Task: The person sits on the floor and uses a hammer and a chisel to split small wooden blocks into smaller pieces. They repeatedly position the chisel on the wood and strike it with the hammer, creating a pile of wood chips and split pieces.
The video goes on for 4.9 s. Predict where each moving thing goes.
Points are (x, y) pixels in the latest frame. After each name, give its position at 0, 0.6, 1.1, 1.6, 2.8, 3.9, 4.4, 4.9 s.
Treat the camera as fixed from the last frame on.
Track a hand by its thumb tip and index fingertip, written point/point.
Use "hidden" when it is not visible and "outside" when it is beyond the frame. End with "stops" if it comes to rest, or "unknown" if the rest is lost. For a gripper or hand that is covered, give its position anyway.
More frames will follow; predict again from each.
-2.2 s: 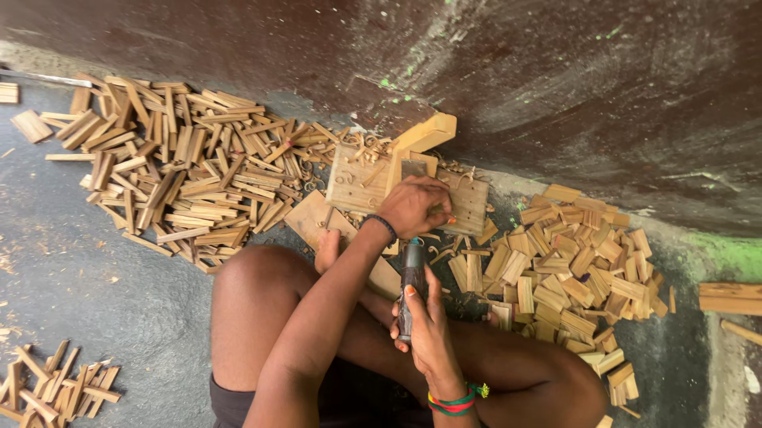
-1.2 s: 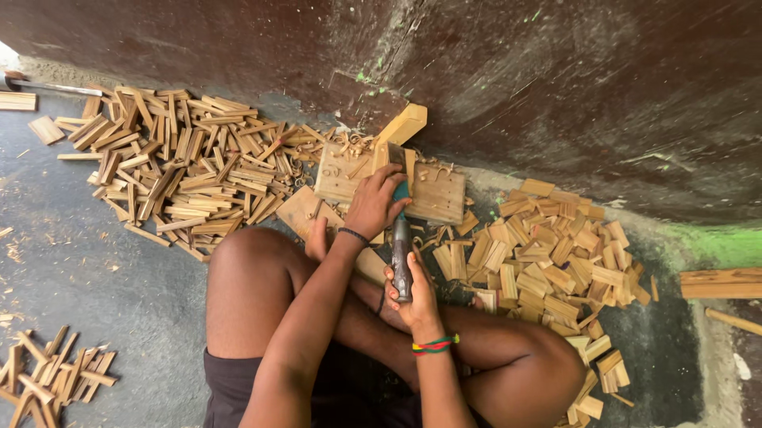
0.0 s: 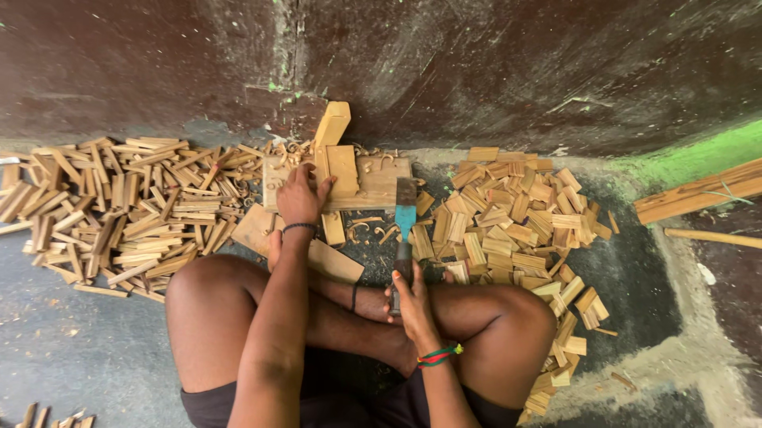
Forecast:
thin pale wooden stick: (326, 164) (267, 151) (15, 392) hidden hidden hidden hidden hidden
thin brown wooden stick: hidden hidden hidden hidden (124, 190) (330, 164) stops
left hand: (332, 178)/(313, 170) (264, 169)/(256, 171) (30, 416)/(27, 424) outside (130, 197)/(117, 209) (334, 178)/(317, 177) (345, 185)/(314, 164) (340, 199)/(317, 159)
right hand: (395, 272)/(405, 257) (393, 272)/(406, 255) (384, 280)/(402, 260) (383, 277)/(398, 264) (376, 279)/(394, 268) (375, 277)/(399, 256) (376, 278)/(399, 257) (382, 280)/(399, 262)

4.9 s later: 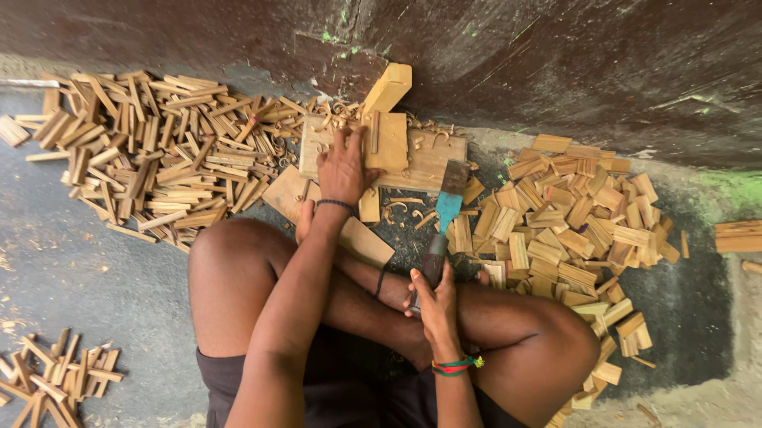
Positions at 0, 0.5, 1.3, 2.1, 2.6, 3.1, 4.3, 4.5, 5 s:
wide chisel with teal blade and dark handle: (439, 240) (436, 240) (432, 237) (433, 240) (440, 239) (441, 246) (398, 249) (398, 248) (395, 243)
left hand: (381, 175)/(364, 127) (361, 139)/(369, 115) (374, 136)/(361, 127) (378, 115)/(351, 118) (374, 157)/(356, 123) (385, 161)/(369, 103) (439, 228)/(419, 225) (436, 222)/(418, 223) (436, 217)/(411, 217)
right hand: (413, 271)/(433, 253) (409, 272)/(431, 252) (402, 270)/(431, 249) (405, 273)/(432, 253) (424, 274)/(432, 260) (424, 290)/(454, 259) (414, 290)/(418, 263) (411, 289)/(416, 263) (398, 283)/(410, 258)

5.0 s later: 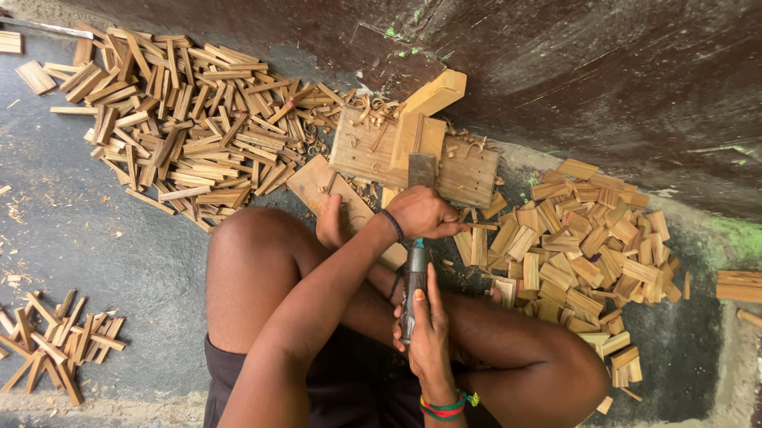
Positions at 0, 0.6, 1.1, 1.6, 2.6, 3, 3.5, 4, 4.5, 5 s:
wide chisel with teal blade and dark handle: (418, 250) (418, 210) (428, 236) (430, 258) (424, 254) (423, 253) (424, 254) (421, 251) (413, 236) (415, 227)
left hand: (464, 229)/(436, 225) (466, 186)/(450, 183) (479, 231)/(457, 220) (473, 242)/(460, 237) (467, 237)/(454, 232) (466, 236)/(449, 233) (467, 237)/(453, 232) (466, 233)/(441, 231) (458, 222)/(434, 221) (462, 212)/(438, 212)
right hand: (418, 291)/(430, 266) (414, 247)/(428, 225) (418, 284)/(441, 249) (427, 303)/(442, 270) (435, 293)/(438, 265) (432, 293)/(437, 264) (433, 294)/(439, 264) (425, 292)/(434, 265) (411, 278)/(425, 251) (410, 264)/(426, 239)

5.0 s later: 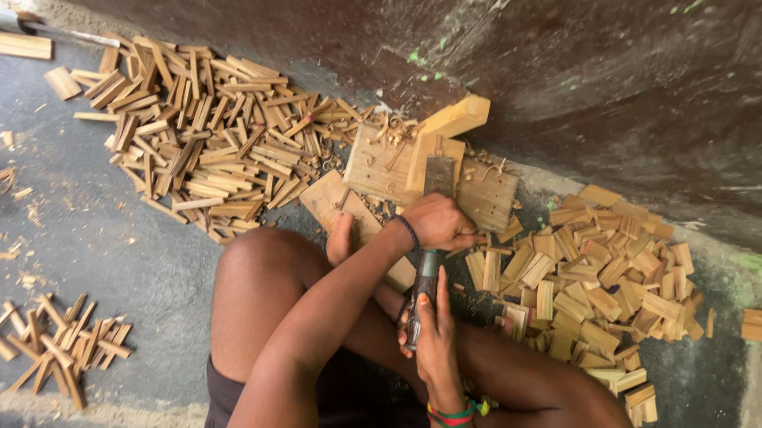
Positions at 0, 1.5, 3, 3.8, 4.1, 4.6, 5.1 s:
wide chisel with teal blade and dark handle: (430, 254) (435, 261) (485, 277) (446, 274) (449, 275) (461, 280) (446, 285)
left hand: (480, 243)/(455, 240) (482, 241)/(457, 240) (440, 184)/(434, 155) (441, 189)/(441, 175) (439, 185)/(445, 163) (459, 200)/(455, 143) (494, 273)/(475, 261)
right hand: (422, 295)/(441, 266) (430, 306)/(448, 275) (466, 312)/(493, 289) (431, 313)/(455, 286) (433, 314)/(457, 287) (453, 319)/(472, 294) (452, 331)/(458, 299)

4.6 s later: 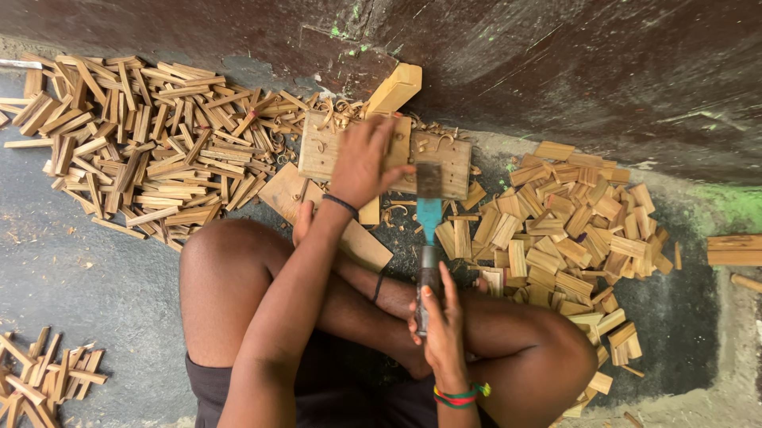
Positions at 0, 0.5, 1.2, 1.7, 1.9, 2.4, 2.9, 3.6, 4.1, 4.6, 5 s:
wide chisel with teal blade and dark handle: (429, 251) (413, 256) (408, 255) (400, 250) (398, 249) (401, 207) (482, 230) (445, 245) (437, 242) (411, 248) (415, 247)
left hand: (411, 171)/(395, 115) (456, 237)/(438, 229) (449, 225)/(423, 225) (443, 222)/(427, 220) (440, 223)/(426, 221) (442, 184)/(432, 183) (386, 162)/(374, 146) (389, 162)/(391, 144) (386, 155)/(387, 145) (377, 177)/(377, 137) (380, 181)/(372, 134)
right hand: (425, 289)/(443, 263) (423, 299)/(428, 269) (417, 297)/(424, 268) (400, 296)/(414, 265) (397, 297)/(411, 266) (398, 246)/(412, 218) (478, 264)/(481, 241) (444, 275)/(452, 254) (436, 275)/(446, 252) (409, 282)/(423, 257) (414, 281)/(427, 255)

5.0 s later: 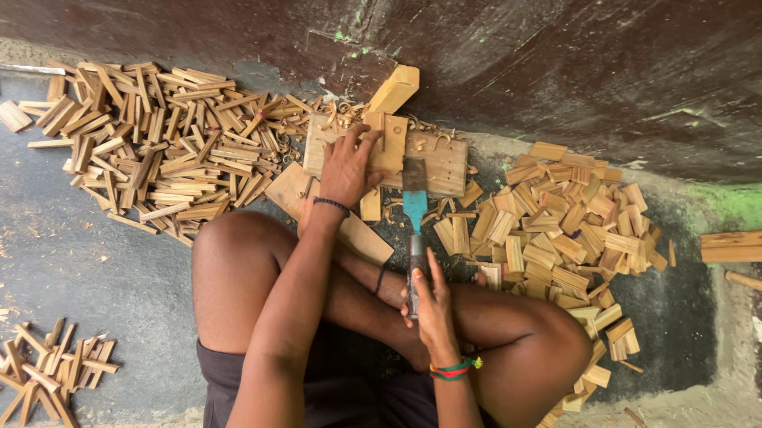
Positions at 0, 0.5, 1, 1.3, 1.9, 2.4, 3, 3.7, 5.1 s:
wide chisel with teal blade and dark handle: (417, 240) (435, 251) (417, 248) (407, 246) (403, 243) (394, 241) (398, 200) (440, 233) (456, 246)
left hand: (384, 177)/(376, 131) (375, 157)/(367, 125) (424, 191)/(415, 160) (439, 221)/(419, 215) (429, 213)/(408, 209) (426, 214)/(405, 207) (430, 174)/(414, 167) (397, 167)/(389, 157) (390, 157)/(372, 120)
right hand: (416, 272)/(429, 249) (436, 286)/(446, 262) (425, 286)/(431, 258) (419, 284)/(421, 255) (410, 280)/(414, 254) (393, 280)/(405, 252) (390, 235)/(405, 210) (435, 261)/(444, 242) (447, 278)/(467, 258)

